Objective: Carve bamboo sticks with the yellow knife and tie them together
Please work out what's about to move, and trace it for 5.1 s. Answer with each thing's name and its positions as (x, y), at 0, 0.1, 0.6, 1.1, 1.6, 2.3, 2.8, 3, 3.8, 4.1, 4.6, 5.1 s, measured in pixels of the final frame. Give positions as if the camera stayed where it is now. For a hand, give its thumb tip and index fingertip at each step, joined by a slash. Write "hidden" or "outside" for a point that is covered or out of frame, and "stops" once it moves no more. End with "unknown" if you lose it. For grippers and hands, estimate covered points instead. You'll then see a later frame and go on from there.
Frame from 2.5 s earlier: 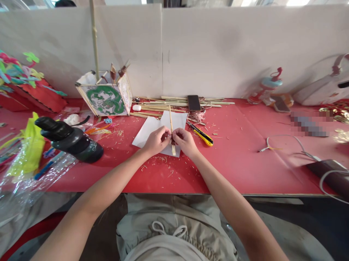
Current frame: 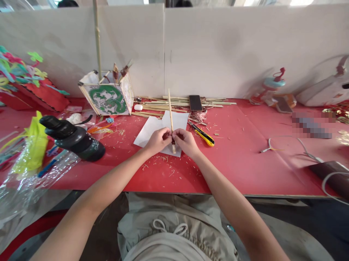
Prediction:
long bamboo stick with reddish binding: (172, 123) (172, 125) (175, 118) (188, 116) (187, 113) (174, 125) (172, 126) (172, 127) (172, 133) stops

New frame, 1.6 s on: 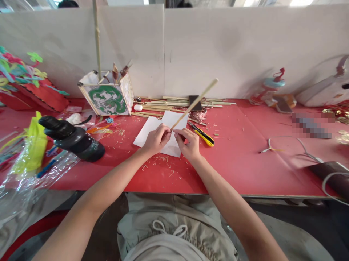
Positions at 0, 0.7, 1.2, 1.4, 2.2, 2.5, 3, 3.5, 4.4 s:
long bamboo stick with reddish binding: (187, 113) (173, 125) (172, 126) (172, 127) (172, 133) stops

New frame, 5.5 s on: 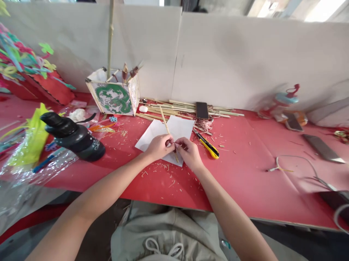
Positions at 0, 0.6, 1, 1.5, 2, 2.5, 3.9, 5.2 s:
long bamboo stick with reddish binding: (168, 133) (150, 131) (150, 129) (142, 125) (148, 134) (152, 136) stops
white sheet of paper: (165, 138) (165, 138) (148, 137) (162, 154) (169, 163) stops
left hand: (173, 144)/(171, 145) (161, 132)/(159, 135) (162, 133)/(160, 135) (152, 124)/(152, 126) (160, 135)/(159, 136) (165, 134)/(163, 135) (172, 138)/(173, 139) (174, 143)/(174, 145)
right hand: (177, 145)/(176, 144) (186, 139)/(194, 129) (172, 133)/(177, 126) (189, 145)/(183, 142) (190, 127)/(188, 126) (187, 124)/(186, 125) (175, 148)/(174, 150) (174, 148)/(175, 152)

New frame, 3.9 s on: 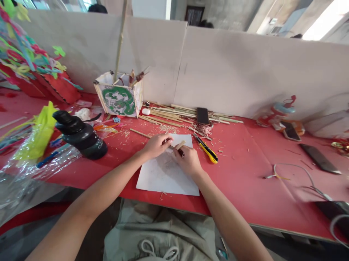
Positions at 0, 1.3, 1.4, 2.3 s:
short flat bamboo piece: (179, 146) (179, 146) (166, 160) (168, 152)
right hand: (175, 151)/(174, 153) (174, 151)/(175, 155) (169, 159)/(169, 161) (168, 158)/(168, 161)

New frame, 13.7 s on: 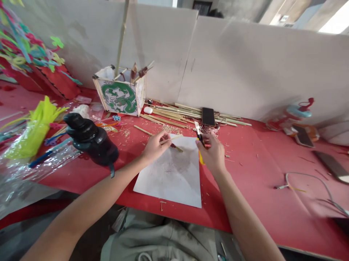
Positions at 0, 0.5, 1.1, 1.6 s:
yellow and black utility knife: (200, 144) (200, 147) (215, 158) (215, 158)
short flat bamboo piece: hidden hidden (185, 148) (177, 149)
left hand: (172, 141)/(169, 141) (171, 140)/(168, 140) (182, 152)/(174, 150) (171, 150)/(172, 150)
right hand: (198, 142)/(200, 138) (198, 142)/(200, 144) (179, 149)/(177, 150) (176, 151)/(175, 154)

